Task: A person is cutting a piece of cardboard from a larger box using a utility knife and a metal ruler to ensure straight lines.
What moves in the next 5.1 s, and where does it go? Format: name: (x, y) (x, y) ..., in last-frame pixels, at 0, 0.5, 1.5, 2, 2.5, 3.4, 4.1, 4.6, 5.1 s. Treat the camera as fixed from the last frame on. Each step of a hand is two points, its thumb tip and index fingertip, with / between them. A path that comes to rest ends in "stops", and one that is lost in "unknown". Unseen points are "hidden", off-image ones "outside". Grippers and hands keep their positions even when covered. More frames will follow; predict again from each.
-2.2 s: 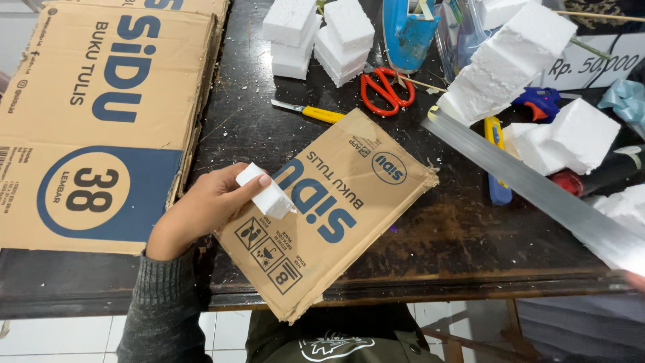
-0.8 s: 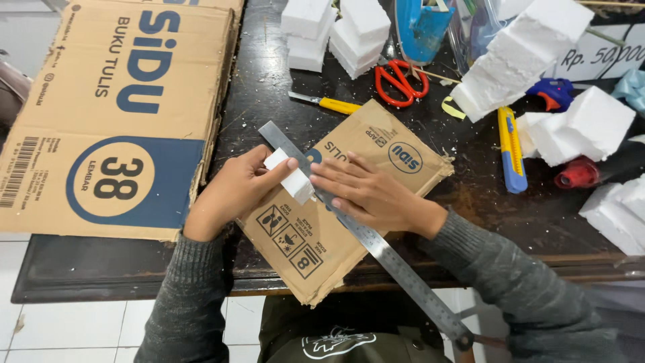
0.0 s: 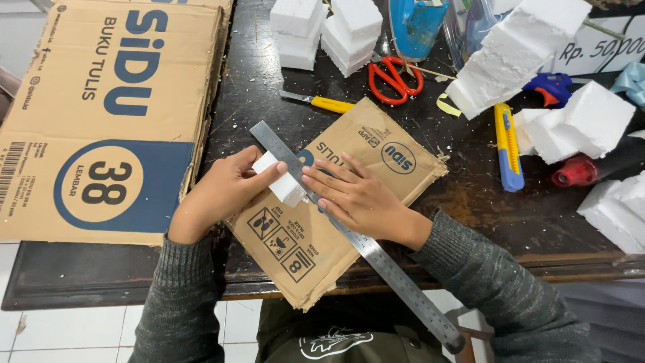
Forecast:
white foam block: (279, 178) (264, 179) (230, 129) stops
long metal ruler: (357, 236) (357, 237) (355, 236) (356, 237) (356, 237) (304, 181) (299, 177) stops
yellow utility knife: (324, 103) (324, 103) (324, 103) (324, 98) (312, 29) (315, 198) (306, 191) stops
left hand: (284, 171)/(270, 186) (235, 171)/(253, 164) (322, 215)/(282, 164) (322, 216)/(282, 165) (322, 215)/(280, 163) (266, 202)/(279, 168) stops
right hand: (322, 208)/(305, 186) (322, 206)/(303, 185) (322, 208)/(299, 187) (337, 110)/(338, 94) (320, 55)/(316, 41) (320, 207)/(315, 199) (319, 214)/(313, 199) (320, 213)/(314, 202) (326, 218)/(315, 202)

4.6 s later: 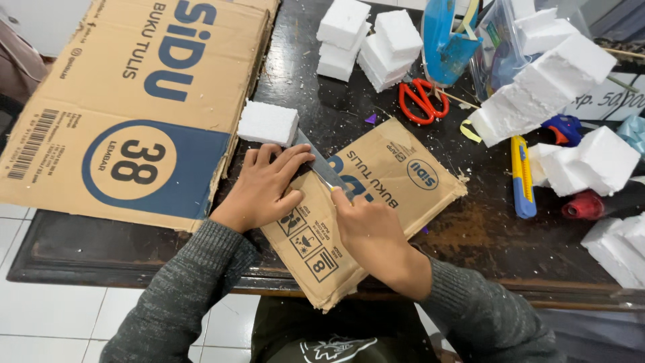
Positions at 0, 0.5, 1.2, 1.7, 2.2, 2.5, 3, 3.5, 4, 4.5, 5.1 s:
white foam block: (268, 123) (268, 123) (268, 123) (268, 123) (268, 123) (268, 123) (268, 123) (268, 123) (268, 123) (348, 152) (347, 170)
long metal ruler: (331, 175) (332, 176) (343, 190) (373, 226) (380, 236) (382, 242) (385, 237) (440, 155) (441, 150) (412, 123) (412, 123)
yellow utility knife: (334, 189) (336, 188) (349, 208) (368, 231) (401, 264) (420, 287) (409, 235) (489, 159) (467, 153) (441, 135) (390, 134)
left hand: (295, 199)/(310, 163) (296, 198)/(310, 162) (297, 195)/(310, 163) (297, 194)/(311, 164) (298, 193)/(312, 164) (298, 192)/(312, 163) (309, 198)/(297, 165) (348, 212)/(304, 183) (295, 179)/(290, 158) (353, 199)/(328, 148) (334, 175)/(325, 170)
right hand: (345, 214)/(338, 203) (350, 220)/(341, 204) (373, 239)/(356, 216) (387, 264)/(373, 235) (419, 296)/(398, 268) (442, 326)/(423, 293) (392, 274)/(412, 251) (469, 188)/(492, 178) (452, 176)/(472, 169) (407, 160)/(418, 150) (359, 170)/(378, 164)

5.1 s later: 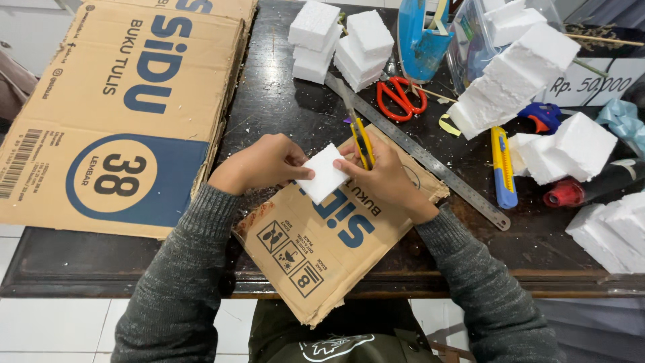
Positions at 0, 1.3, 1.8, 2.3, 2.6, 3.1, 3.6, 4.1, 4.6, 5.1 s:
white foam block: (324, 173) (324, 179) (328, 179) (332, 175) (333, 178) (329, 178) (329, 177) (329, 178) (260, 117) (260, 117)
long metal ruler: (415, 150) (420, 148) (428, 164) (403, 194) (396, 207) (400, 206) (397, 210) stops
yellow utility knife: (360, 136) (441, 124) (458, 157) (449, 177) (429, 197) (381, 153) (379, 152) (373, 157) stops
left hand: (313, 179)/(306, 175) (320, 187)/(303, 180) (320, 189)/(328, 161) (338, 205)/(329, 162) (337, 206)/(328, 163) (341, 203)/(331, 162) (337, 206)/(331, 163) (340, 208)/(331, 163) (300, 175)/(318, 148) (330, 195)/(335, 158)
right hand: (337, 173)/(356, 166) (429, 169)/(440, 154) (454, 184)/(456, 180) (422, 211)/(437, 203) (411, 225)/(421, 204) (367, 189)/(380, 171) (363, 191)/(374, 171) (360, 188)/(368, 171) (360, 191)/(368, 171) (358, 196)/(366, 173)

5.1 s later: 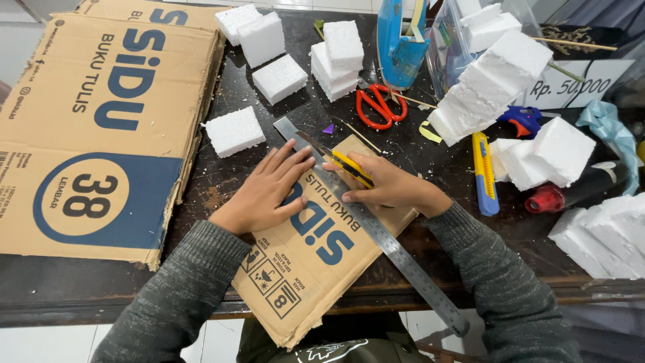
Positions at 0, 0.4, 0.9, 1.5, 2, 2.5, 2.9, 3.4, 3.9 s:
long metal ruler: (370, 225) (371, 223) (375, 227) (330, 177) (340, 183) (342, 184) (361, 209) (373, 223) (368, 214)
yellow utility knife: (349, 166) (349, 168) (365, 172) (340, 194) (334, 185) (343, 192) (363, 214) (426, 156) (424, 169)
left hand: (310, 208)/(315, 169) (310, 206)/(313, 173) (299, 169)/(308, 172) (302, 182)/(309, 170) (307, 185)/(306, 171) (307, 188)/(305, 171) (305, 185)/(306, 168) (306, 188)/(305, 173) (331, 203)/(304, 176)
right hand: (337, 209)/(345, 184) (337, 207)/(345, 182) (346, 202)/(358, 186) (347, 216)/(335, 194) (349, 215)/(336, 194) (361, 219)/(346, 204) (384, 251)/(368, 221) (427, 180)/(417, 154) (344, 207)/(354, 184)

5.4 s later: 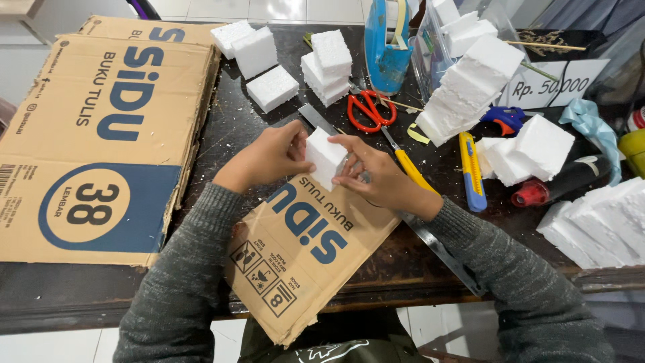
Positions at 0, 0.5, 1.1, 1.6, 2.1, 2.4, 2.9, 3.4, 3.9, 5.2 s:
white foam block: (324, 158) (324, 157) (324, 160) (323, 161) (323, 160) (324, 160) (321, 160) (209, 115) (228, 112) (228, 112)
long metal ruler: (408, 220) (408, 220) (369, 186) (360, 188) (374, 213) (379, 218) (379, 218) (376, 210) (373, 210) (333, 165)
yellow utility knife: (408, 165) (408, 165) (408, 165) (408, 165) (408, 165) (408, 165) (408, 165) (408, 165) (399, 156) (338, 178)
left hand: (313, 174)/(305, 157) (344, 170)/(317, 152) (343, 173)/(320, 156) (342, 173)/(319, 159) (341, 174)/(320, 159) (341, 175)/(320, 159) (341, 174)/(320, 157) (286, 156)/(277, 128) (344, 215)/(340, 178) (311, 181)/(319, 146)
right hand: (336, 187)/(332, 143) (334, 188)/(328, 146) (367, 196)/(367, 182) (358, 201)/(352, 185) (355, 197)/(350, 182) (354, 201)/(347, 181) (355, 199)/(350, 182) (354, 201)/(350, 183) (379, 174)/(387, 150) (343, 192)/(347, 189)

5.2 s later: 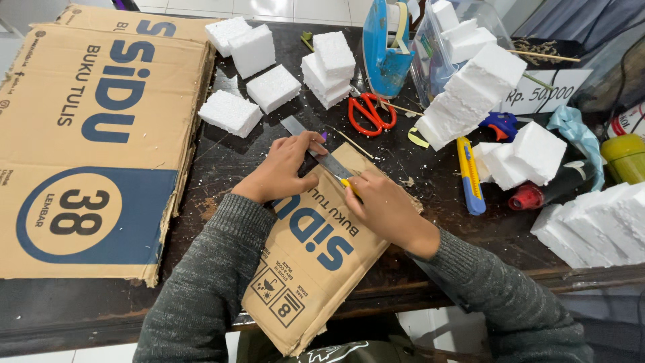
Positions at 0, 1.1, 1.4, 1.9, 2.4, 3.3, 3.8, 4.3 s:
long metal ruler: (339, 170) (335, 167) (338, 172) (363, 197) (372, 206) (426, 199) (464, 239) hidden
yellow utility knife: (348, 185) (340, 175) (347, 182) (378, 213) (422, 164) (457, 202) (457, 202) hidden
small printed cardboard piece: (317, 242) (317, 242) (317, 242) (317, 242) (317, 242) (330, 212) (333, 206) (325, 224)
left hand: (316, 186)/(323, 151) (319, 190)/(325, 152) (319, 189)/(325, 151) (318, 189)/(326, 153) (344, 219)/(305, 178) (331, 172)/(334, 153) (368, 148)/(371, 142) (331, 172)/(329, 172)
right hand: (348, 198)/(350, 194) (348, 193)/(347, 193) (358, 198)/(351, 191) (388, 230)/(373, 213) (379, 202)/(389, 175) (433, 210)/(434, 186) (410, 157)/(429, 104) (353, 181)/(373, 141)

